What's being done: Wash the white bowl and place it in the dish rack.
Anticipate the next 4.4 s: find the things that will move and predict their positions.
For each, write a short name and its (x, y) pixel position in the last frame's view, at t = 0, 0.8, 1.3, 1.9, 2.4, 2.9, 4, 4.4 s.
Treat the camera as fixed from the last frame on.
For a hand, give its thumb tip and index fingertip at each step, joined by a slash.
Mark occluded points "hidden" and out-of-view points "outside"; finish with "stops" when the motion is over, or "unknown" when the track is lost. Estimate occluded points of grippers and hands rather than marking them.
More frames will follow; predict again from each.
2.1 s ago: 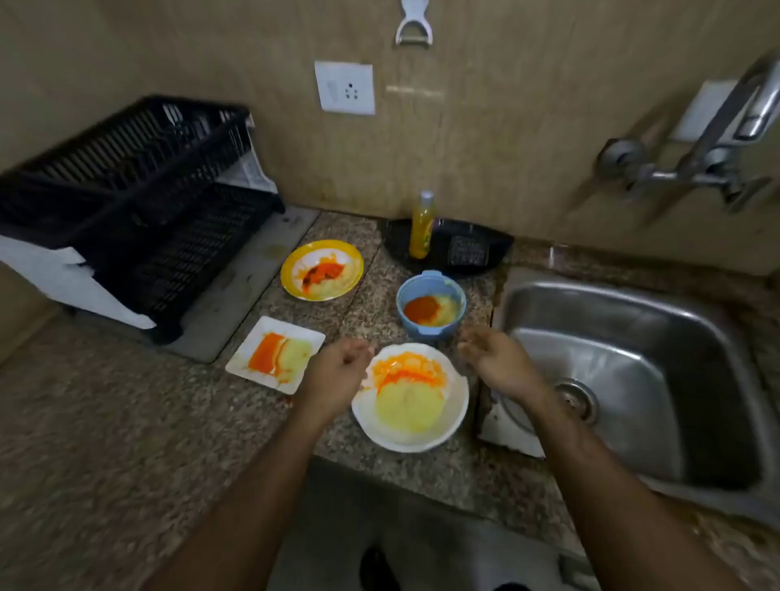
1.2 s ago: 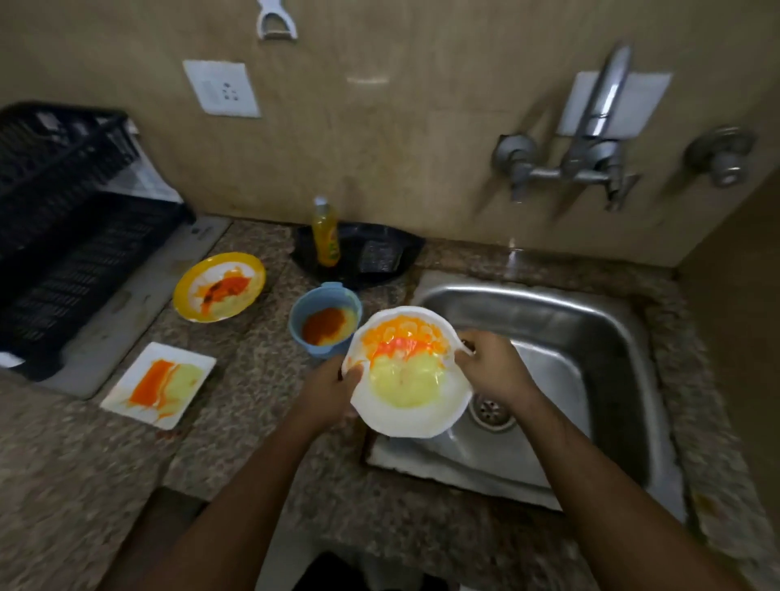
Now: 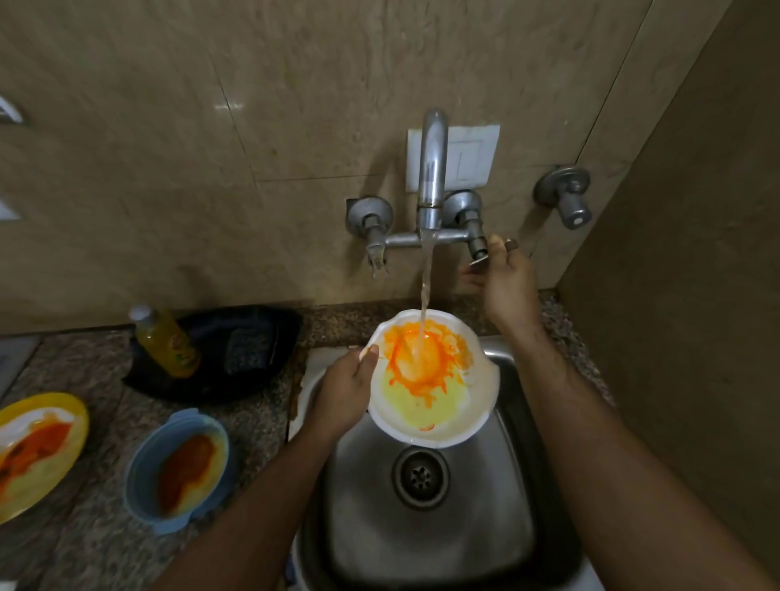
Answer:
white scalloped bowl: (430, 378) (440, 392) (438, 392) (446, 389) (423, 398) (417, 398) (430, 368) (419, 381)
left hand: (374, 347)/(381, 372) (388, 359)/(394, 382) (390, 359)/(396, 378) (399, 347)/(409, 352) (379, 347)/(384, 354) (381, 343)/(382, 341) (398, 319)/(404, 310) (401, 321)/(402, 313)
right hand: (495, 238)/(474, 253) (394, 406)/(392, 365) (398, 413)/(390, 363) (485, 353)/(488, 334) (383, 417)/(381, 374) (383, 417)/(384, 372) (411, 464)/(389, 394) (448, 364)/(460, 350)

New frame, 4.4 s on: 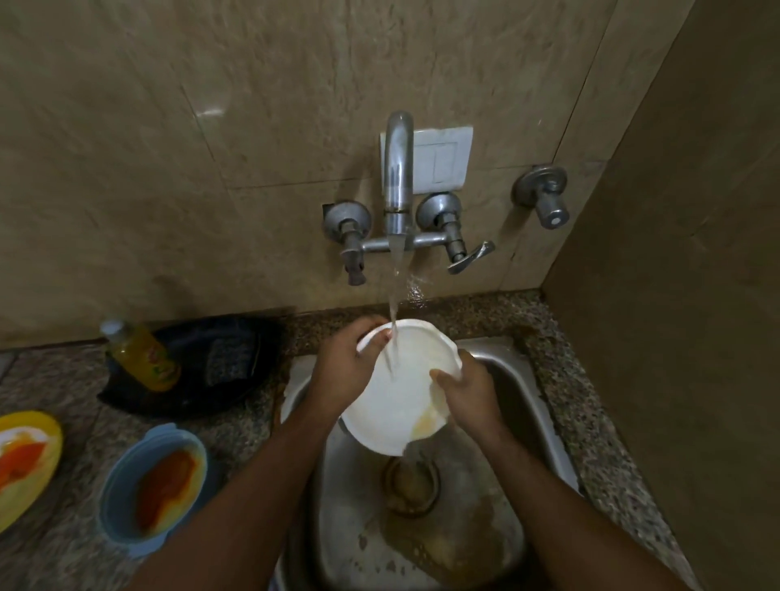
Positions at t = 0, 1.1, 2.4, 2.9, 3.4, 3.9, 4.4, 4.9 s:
white scalloped bowl: (401, 388) (421, 411) (433, 391) (432, 368) (427, 361) (419, 360) (416, 364) (395, 370)
left hand: (381, 327)/(382, 318) (374, 368)/(386, 380) (383, 353)/(393, 364) (381, 329)/(391, 337) (377, 321)/(386, 326) (373, 318)/(380, 319) (370, 322)/(375, 319) (355, 323)/(359, 321)
right hand: (431, 369)/(444, 354) (382, 433)/(384, 381) (389, 405)/(394, 353) (380, 402)/(376, 357) (379, 432)/(370, 367) (378, 450)/(368, 373) (378, 459)/(366, 376) (400, 450)/(379, 386)

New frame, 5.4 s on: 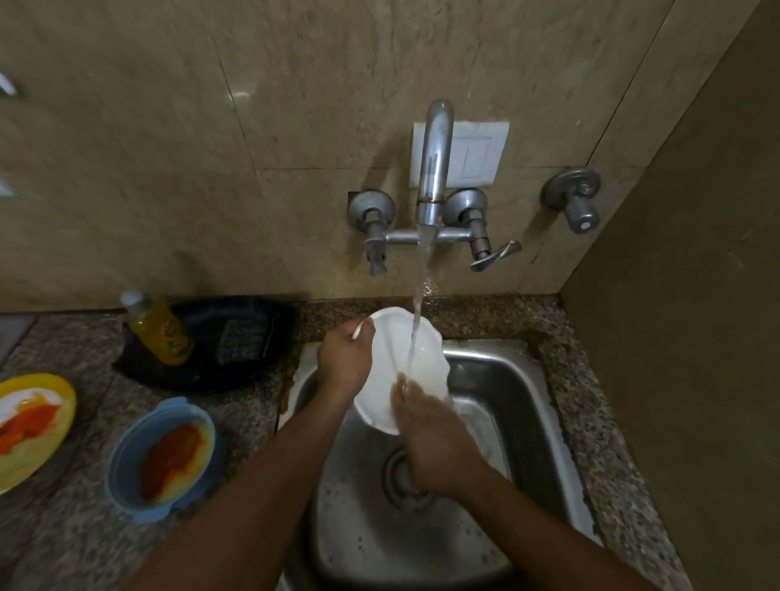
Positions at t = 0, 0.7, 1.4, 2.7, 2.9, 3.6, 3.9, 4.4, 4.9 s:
white scalloped bowl: (401, 370) (397, 379) (398, 408) (421, 382) (429, 393) (389, 412) (408, 398) (411, 379) (403, 398)
left hand: (364, 320)/(371, 325) (361, 325)/(368, 331) (363, 348)/(373, 359) (385, 331)/(390, 338) (401, 335)/(407, 340) (359, 354)/(358, 374) (360, 346)/(355, 375) (385, 359)/(390, 357) (377, 330)/(390, 359)
right hand: (410, 459)/(393, 384) (410, 427)/(412, 373) (397, 418)/(403, 368) (450, 403)/(430, 378) (462, 370)/(465, 350) (418, 429)/(413, 418) (439, 409)/(435, 385) (423, 440)/(435, 375) (420, 325)/(409, 326)

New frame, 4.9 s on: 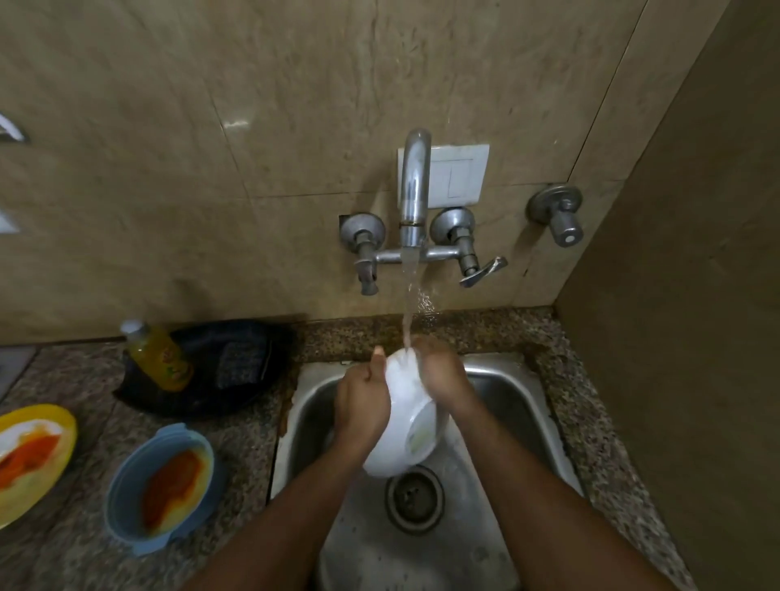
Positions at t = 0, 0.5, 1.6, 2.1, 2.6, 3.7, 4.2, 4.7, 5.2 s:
white scalloped bowl: (400, 414) (394, 414) (386, 372) (388, 386) (390, 400) (401, 403) (374, 393) (362, 392) (406, 376)
left hand: (372, 348)/(385, 376) (366, 345)/(381, 366) (338, 373)/(351, 372) unknown
right hand: (414, 341)/(404, 342) (412, 345)/(405, 344) (442, 355)/(436, 344) (373, 385)/(379, 342) (392, 393)/(389, 350) (460, 372)/(440, 374) (426, 365)/(412, 360) (409, 363)/(392, 341) (454, 369)/(443, 359)

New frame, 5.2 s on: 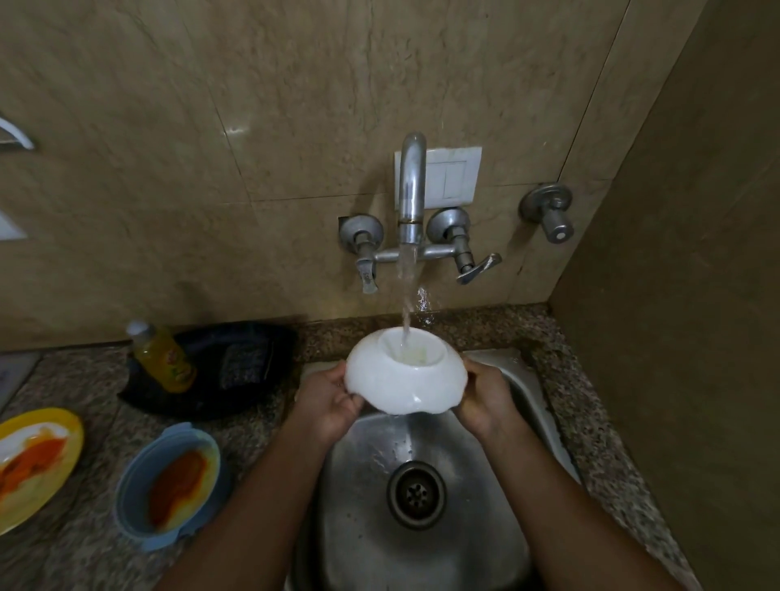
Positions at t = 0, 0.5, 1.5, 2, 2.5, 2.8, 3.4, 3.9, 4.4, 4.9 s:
white scalloped bowl: (406, 372) (427, 380) (400, 410) (402, 410) (426, 404) (398, 403) (391, 404) (386, 436) (391, 410) (395, 395)
left hand: (355, 365)/(369, 362) (383, 357)/(394, 355) (360, 397)/(365, 391) (358, 377)/(371, 381) (384, 406)/(385, 373) (353, 385)/(362, 353) (349, 377)/(359, 340) (358, 397)/(363, 366) (345, 415)/(341, 378) (333, 393)/(332, 363)
right hand: (453, 364)/(441, 355) (469, 375)/(456, 367) (436, 418)/(426, 375) (443, 397)/(439, 368) (467, 382)/(460, 365) (464, 286)/(465, 274) (465, 301)/(469, 289) (429, 399)/(424, 389) (450, 394)/(445, 379) (463, 389)/(449, 368)

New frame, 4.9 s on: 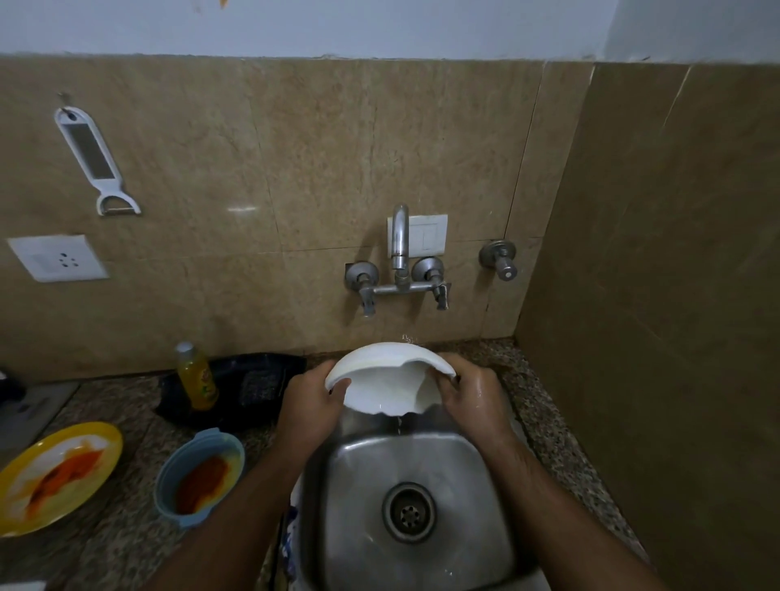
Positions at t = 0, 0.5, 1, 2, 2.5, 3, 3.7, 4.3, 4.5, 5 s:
white scalloped bowl: (390, 379) (394, 365) (391, 390) (392, 397) (390, 398) (320, 417) outside outside outside outside
left hand: (345, 378)/(344, 359) (339, 370)/(345, 352) (344, 385)/(349, 369) (345, 394)/(351, 378) (341, 397)/(344, 389) (273, 408)/(269, 381) outside outside outside outside
right hand: (439, 373)/(429, 358) (448, 365)/(438, 346) (436, 386)/(435, 379) (436, 393)/(430, 384) (435, 395)/(430, 386) (384, 388)/(355, 407) (7, 433)/(2, 427) outside outside outside

